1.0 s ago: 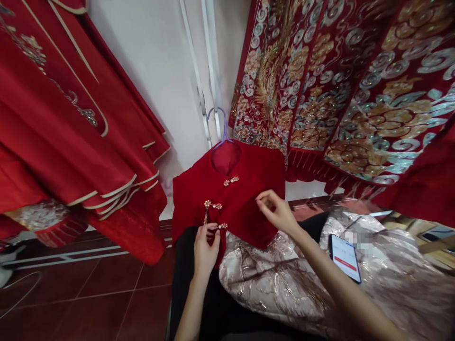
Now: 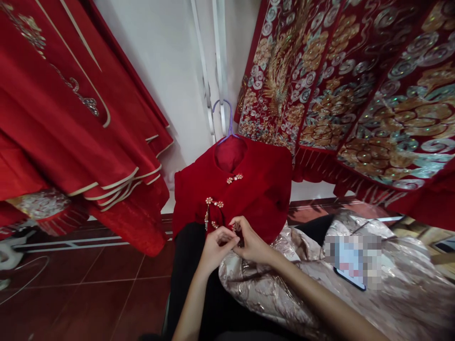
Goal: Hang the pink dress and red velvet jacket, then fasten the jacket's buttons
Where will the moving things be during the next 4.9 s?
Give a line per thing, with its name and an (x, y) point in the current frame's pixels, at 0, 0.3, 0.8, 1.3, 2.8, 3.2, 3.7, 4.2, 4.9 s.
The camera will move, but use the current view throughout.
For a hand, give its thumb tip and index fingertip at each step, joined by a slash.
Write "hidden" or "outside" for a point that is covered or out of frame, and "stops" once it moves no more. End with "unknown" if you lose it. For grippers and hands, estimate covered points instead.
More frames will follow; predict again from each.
red velvet jacket: (235, 193) (235, 192) (235, 192) (240, 191) (236, 164) (233, 162) (234, 166) (235, 171) (197, 236)
pink brocade dress: (274, 284) (274, 284) (274, 284) (274, 284) (274, 284) (274, 284) (274, 284) (265, 255) (265, 263)
left hand: (238, 238)/(236, 239) (213, 208)/(216, 204) (214, 202)/(215, 201) (236, 182)/(234, 177) (212, 196)/(212, 200) (190, 184)/(189, 187) (189, 180)/(185, 178) (192, 180)/(185, 179) (195, 180)/(189, 174)
right hand: (234, 242)/(230, 227) (240, 234)/(239, 228) (239, 238)/(239, 231) (241, 236)/(242, 234) (226, 168)/(243, 152) (251, 161)/(254, 147) (256, 150)/(274, 153) (272, 142)/(284, 159) (282, 153)/(278, 150)

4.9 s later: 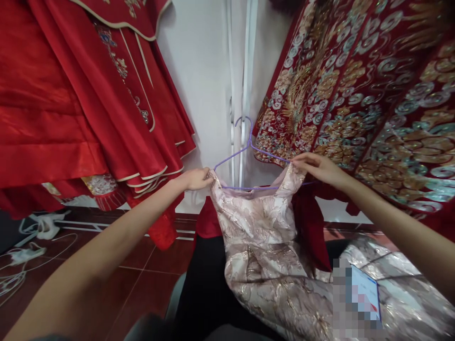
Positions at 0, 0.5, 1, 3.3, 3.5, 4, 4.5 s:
left hand: (214, 180)/(208, 175) (208, 178)/(206, 180) (207, 188)/(212, 188) (219, 179)/(221, 184) (214, 178)/(218, 182) (198, 190)/(198, 189) (197, 190)/(197, 186)
right hand: (294, 165)/(291, 162) (301, 166)/(300, 167) (308, 190)/(308, 192) unknown

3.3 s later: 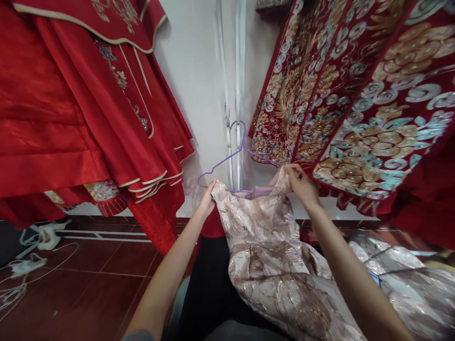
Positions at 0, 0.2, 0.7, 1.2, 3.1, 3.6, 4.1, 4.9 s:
red velvet jacket: (213, 225) (213, 225) (213, 225) (213, 225) hidden hidden (210, 209) (244, 177)
pink brocade dress: (272, 260) (271, 258) (271, 259) (272, 258) (270, 276) stops
left hand: (217, 180)/(219, 185) (212, 179)/(216, 183) (197, 192)/(197, 191) (196, 192)/(195, 189) unknown

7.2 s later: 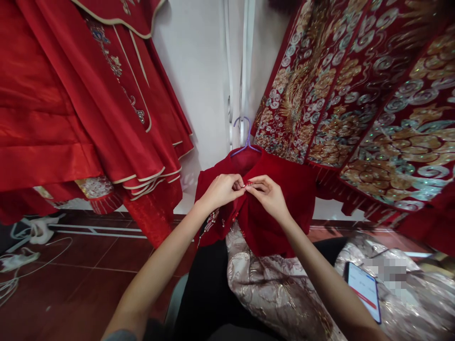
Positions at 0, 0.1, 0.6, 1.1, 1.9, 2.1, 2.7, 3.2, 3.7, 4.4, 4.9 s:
left hand: (245, 190)/(244, 190) (246, 190)/(245, 191) (245, 187)/(246, 191) (230, 191)/(237, 192) (248, 215)/(250, 212) (223, 201)/(224, 199) (227, 206)/(226, 201) (234, 211)/(229, 199) (226, 208)/(224, 200) (224, 205)/(225, 201) (219, 219)/(223, 215)
right hand: (248, 188)/(251, 183) (247, 188)/(254, 182) (247, 186)/(253, 179) (238, 216)/(245, 202) (242, 225)/(251, 213) (237, 220)/(249, 212) (231, 213)/(231, 206) (237, 209)/(235, 208) (231, 203)/(227, 202) (230, 201)/(227, 200) (249, 218)/(245, 218)

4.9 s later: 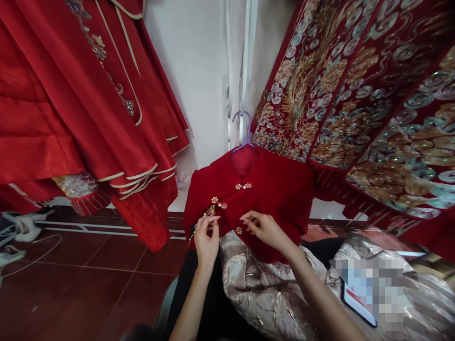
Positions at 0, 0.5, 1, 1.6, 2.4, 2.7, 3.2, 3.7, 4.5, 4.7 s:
left hand: (214, 222)/(218, 218) (210, 232)/(214, 227) (214, 233)/(214, 227) (217, 232)/(215, 226) (220, 227)/(219, 223) (220, 227)/(219, 224) (219, 229)/(219, 225) (219, 229)/(220, 226) (217, 233)/(218, 228) (221, 231)/(221, 225)
right hand: (246, 221)/(241, 221) (237, 232)/(237, 227) (236, 236)/(236, 233) (229, 239)/(227, 235) (225, 225)/(221, 221) (225, 225)/(221, 221) (224, 225)/(221, 222) (225, 225)/(222, 223) (241, 247)/(235, 229) (226, 239)/(224, 224)

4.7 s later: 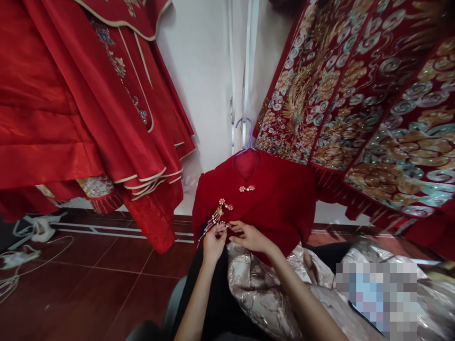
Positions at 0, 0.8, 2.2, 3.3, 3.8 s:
left hand: (226, 231)/(226, 225) (227, 230)/(226, 229) (224, 209)/(227, 201) stops
right hand: (230, 239)/(229, 224) (231, 229)/(230, 227) (251, 249)/(245, 245) (247, 242)/(242, 238) (247, 243)/(243, 238)

